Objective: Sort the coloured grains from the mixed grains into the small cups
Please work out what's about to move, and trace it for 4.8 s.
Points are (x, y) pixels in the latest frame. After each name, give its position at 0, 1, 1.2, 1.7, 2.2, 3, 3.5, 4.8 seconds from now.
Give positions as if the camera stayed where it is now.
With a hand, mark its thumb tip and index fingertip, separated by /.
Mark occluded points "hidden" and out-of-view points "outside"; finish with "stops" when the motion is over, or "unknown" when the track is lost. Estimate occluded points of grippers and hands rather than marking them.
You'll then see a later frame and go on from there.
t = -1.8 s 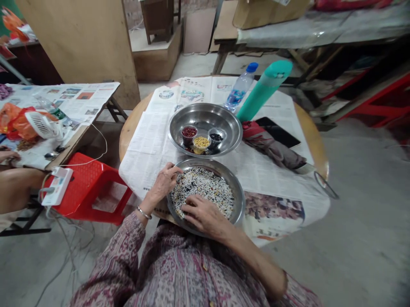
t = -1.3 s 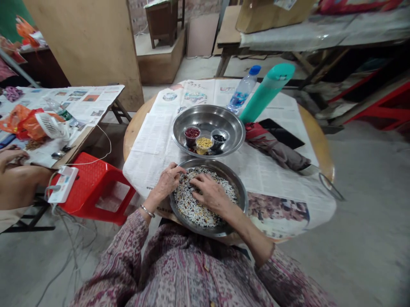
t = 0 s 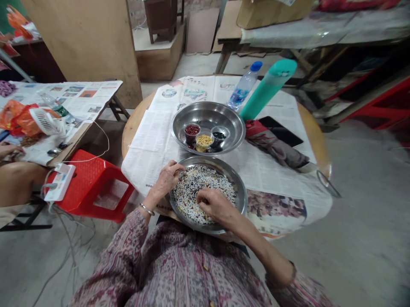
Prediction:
right hand: (203, 201)/(198, 205) (183, 199)/(177, 197) (179, 192)/(177, 190) (212, 192)/(211, 191) (194, 205)/(190, 205) (207, 212)/(201, 215) (204, 187)/(202, 181) (199, 193)/(194, 194)

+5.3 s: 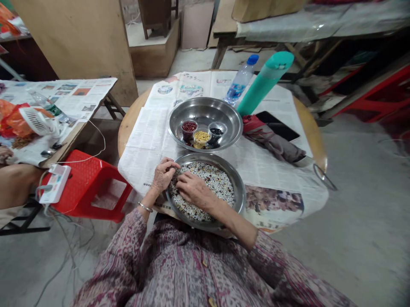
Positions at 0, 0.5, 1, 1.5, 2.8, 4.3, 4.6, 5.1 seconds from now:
right hand: (180, 189)/(178, 192) (201, 191)/(194, 183) (204, 199)/(200, 203) (209, 184)/(201, 180) (207, 187)/(202, 183) (216, 188)/(209, 183) (216, 210)/(208, 202) (196, 180)/(187, 177)

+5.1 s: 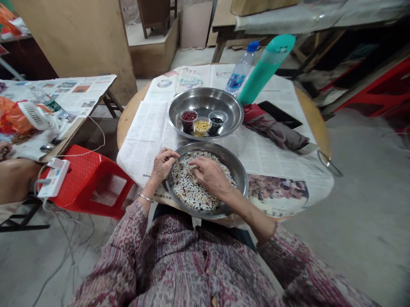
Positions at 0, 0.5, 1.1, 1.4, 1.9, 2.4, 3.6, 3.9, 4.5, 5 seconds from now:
right hand: (196, 169)/(186, 166) (188, 198)/(181, 200) (214, 179)/(213, 174) (197, 183)/(189, 183) (180, 162)/(182, 158) (205, 179)/(201, 181) (206, 194)/(201, 197) (206, 175)/(200, 172) (198, 193)/(194, 198) (215, 171)/(206, 171)

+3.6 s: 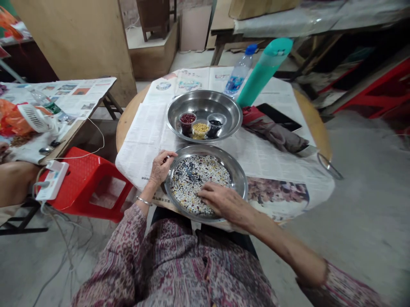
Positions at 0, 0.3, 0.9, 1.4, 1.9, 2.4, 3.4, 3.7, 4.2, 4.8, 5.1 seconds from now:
left hand: (172, 159)/(177, 158) (172, 159)/(177, 158) (172, 158)/(177, 158) (172, 158)/(177, 157) (172, 158)/(177, 158) (172, 158)/(177, 158) (184, 182)/(190, 183) (205, 177)/(210, 168) (201, 176)/(206, 176) (202, 170)/(205, 173) (226, 130)/(223, 135)
right hand: (205, 198)/(201, 200) (206, 178)/(199, 175) (198, 197)/(193, 201) (214, 174)/(206, 174) (191, 194)/(187, 194) (213, 169)/(209, 170) (222, 183)/(216, 184) (222, 182)/(216, 181) (230, 182)/(225, 183) stops

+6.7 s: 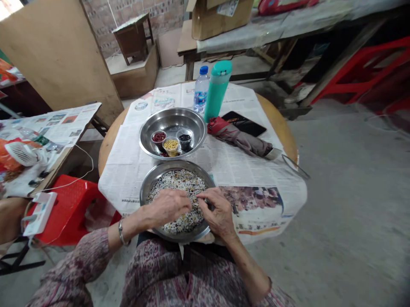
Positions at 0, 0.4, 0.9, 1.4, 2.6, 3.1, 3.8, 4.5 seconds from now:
left hand: (192, 207)/(188, 211) (179, 184)/(178, 179) (180, 198)/(183, 201) (178, 212)/(181, 194) (179, 197)/(186, 188) (191, 218)/(195, 220) (172, 192)/(177, 197) (174, 197)/(178, 199)

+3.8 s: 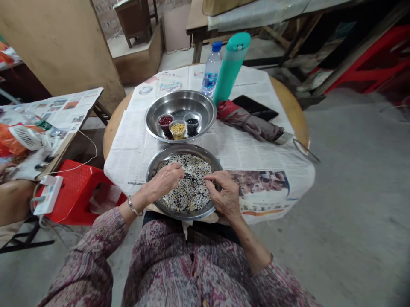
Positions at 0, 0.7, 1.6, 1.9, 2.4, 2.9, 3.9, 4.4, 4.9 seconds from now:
left hand: (177, 176)/(182, 180) (178, 180)/(183, 182) (185, 187)/(185, 167) (195, 183)/(198, 185) (197, 205)/(202, 208) (196, 184)/(200, 166) (168, 181)/(173, 179) (164, 181)/(171, 179) (162, 181)/(167, 180)
right hand: (208, 180)/(203, 181) (207, 180)/(202, 182) (207, 180)/(202, 181) (207, 180)/(203, 181) (207, 180)/(203, 182) (207, 180)/(203, 180) (207, 180)/(203, 182) (184, 184)/(181, 184) (173, 191)/(170, 193)

